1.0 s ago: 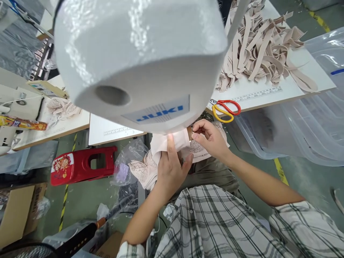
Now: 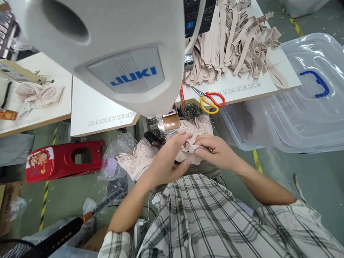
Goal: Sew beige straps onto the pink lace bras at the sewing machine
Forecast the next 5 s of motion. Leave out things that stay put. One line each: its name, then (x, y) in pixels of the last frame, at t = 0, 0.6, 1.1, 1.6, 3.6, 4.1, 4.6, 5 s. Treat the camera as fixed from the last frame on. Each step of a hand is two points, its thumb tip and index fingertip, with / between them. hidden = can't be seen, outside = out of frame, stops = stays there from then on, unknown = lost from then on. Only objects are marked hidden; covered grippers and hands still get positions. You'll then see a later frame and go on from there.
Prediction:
pink lace bra with straps: (189, 138) (185, 145) (184, 145) (211, 146) hidden hidden hidden hidden
bundle of pink bras with straps: hidden hidden hidden hidden (48, 111) (81, 99) (81, 104) (81, 104)
stack of strapless pink lace bras: (137, 159) (137, 159) (137, 159) (137, 159) (137, 159) (137, 159) (132, 166) (107, 163)
left hand: (187, 158)/(192, 140) (178, 155)/(180, 163) (189, 164)/(175, 144) (158, 147)/(157, 141) (38, 153)/(55, 141) (52, 130)/(53, 128) (132, 174)/(134, 172) (123, 170)/(117, 166)
right hand: (193, 149)/(196, 155) (192, 154)/(192, 158) (185, 146)/(183, 149) (306, 130)/(280, 133) unknown

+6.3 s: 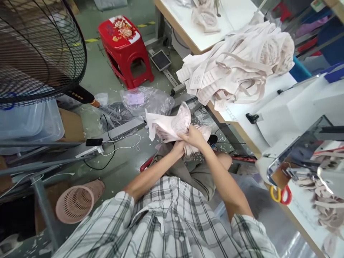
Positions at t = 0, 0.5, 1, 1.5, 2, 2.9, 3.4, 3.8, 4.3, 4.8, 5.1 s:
stack of strapless pink lace bras: (197, 140) (189, 127) stops
pink lace bra: (169, 125) (177, 124) (185, 149) (234, 207) (242, 210) (219, 167) (220, 169) (214, 167) (212, 169) (209, 173) (208, 175)
beige strap: hidden hidden hidden hidden hidden (330, 201) (307, 187) (316, 190) (305, 209) (294, 209) (296, 206)
red and yellow scissors: (281, 193) (281, 193) (281, 193) (291, 186) (305, 192) stops
left hand: (192, 132)/(193, 132) (179, 124)/(177, 124) (215, 147)/(206, 148) (305, 238)/(280, 227) (326, 251)/(295, 238) (288, 180)/(284, 171) (283, 177)/(288, 175) (294, 179)/(287, 173) (286, 199)/(285, 191) (297, 210)/(271, 202) (300, 205)/(268, 195)
right hand: (179, 130)/(182, 125) (177, 133)/(180, 132) (205, 164)/(213, 173) (299, 194)/(300, 185) outside outside/(317, 194) (321, 179)/(316, 184) (332, 188)/(319, 186) (302, 211)/(292, 203) (298, 213)/(279, 206) (300, 214)/(284, 204)

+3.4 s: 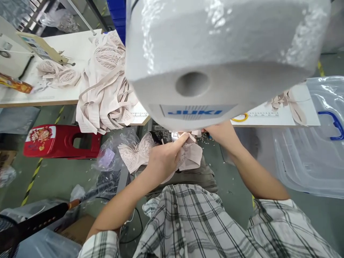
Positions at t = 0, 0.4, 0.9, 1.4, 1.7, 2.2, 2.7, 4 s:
pink lace bra: (187, 154) (183, 157) (177, 160) (179, 165) (180, 168) (160, 166) (146, 186) (170, 171)
beige strap: (198, 133) (199, 132) (201, 158) (195, 166) (193, 164) (175, 150) (155, 171) (149, 165)
left hand: (177, 146)/(187, 135) (179, 142)/(180, 137) (186, 164)/(188, 155) (190, 170)/(184, 176) (183, 168)/(179, 172) (157, 169)/(155, 174) (106, 194)/(106, 198) (129, 193)/(148, 200)
right hand: (196, 120)/(200, 124) (199, 123)/(201, 125) (197, 165)/(192, 163) (192, 172)/(191, 173) (195, 171)/(190, 168) (174, 156)/(177, 156) (158, 169)/(161, 168) (148, 181)/(146, 179)

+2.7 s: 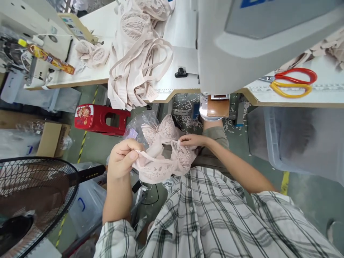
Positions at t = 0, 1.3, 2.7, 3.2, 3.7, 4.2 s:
pink lace bra: (164, 163) (189, 153) (98, 51) stops
pink lace bra: hidden hidden (143, 138) (214, 165) (225, 144) (218, 145)
beige strap: (176, 147) (173, 136) (190, 143) (237, 157) (262, 116) (234, 103)
left hand: (137, 150)/(136, 156) (153, 161)/(169, 170) (150, 143)/(152, 148) (204, 136)/(203, 140) (215, 123)/(221, 114) (211, 116)/(221, 109)
right hand: (180, 144)/(183, 145) (172, 151)/(169, 150) (192, 146)/(193, 146) (230, 180)/(231, 173) (267, 111)/(256, 117) (235, 90)/(235, 95)

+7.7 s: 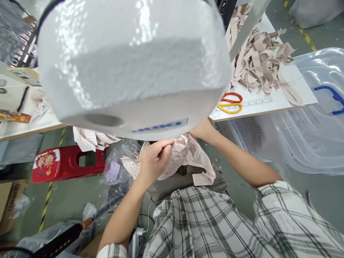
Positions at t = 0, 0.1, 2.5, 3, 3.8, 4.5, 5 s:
pink lace bra: (184, 156) (183, 156) (185, 154) (188, 154) (220, 207) outside outside
beige strap: hidden hidden hidden hidden (209, 159) (279, 228) (272, 191)
left hand: (167, 145)/(174, 143) (167, 145)/(173, 143) (165, 138)/(164, 144) (168, 139)/(165, 142) (220, 189)/(210, 185) outside/(271, 247) unknown
right hand: (176, 119)/(177, 119) (176, 119)/(177, 119) (177, 116)/(174, 116) (180, 117)/(180, 115) (208, 153)/(213, 156) (275, 224)/(271, 216) unknown

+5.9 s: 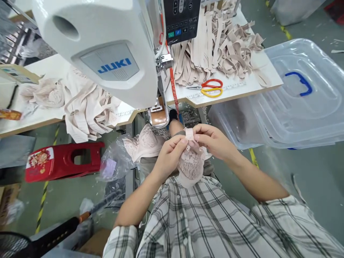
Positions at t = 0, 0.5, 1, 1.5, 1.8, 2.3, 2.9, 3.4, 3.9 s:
pink lace bra: (191, 163) (196, 152) (199, 145) (201, 141) (198, 142) (192, 150) (175, 139) (172, 136) (170, 141)
beige strap: (190, 135) (195, 130) (198, 124) (198, 122) (200, 121) (206, 115) (211, 118) (175, 131) (174, 127)
left hand: (189, 138)/(192, 148) (198, 135)/(196, 146) (200, 128)/(196, 139) (198, 125)/(197, 135) (200, 125)/(198, 135) (178, 153)/(175, 158) (150, 138)/(150, 136) (171, 137)/(171, 133) (163, 139)/(170, 137)
right hand: (192, 137)/(192, 139) (197, 137)/(197, 136) (197, 130)/(200, 131) (198, 127)/(201, 128) (196, 126)/(198, 128) (214, 105)/(219, 112) (234, 87)/(230, 105) (172, 134)/(172, 138) (174, 134)/(176, 139)

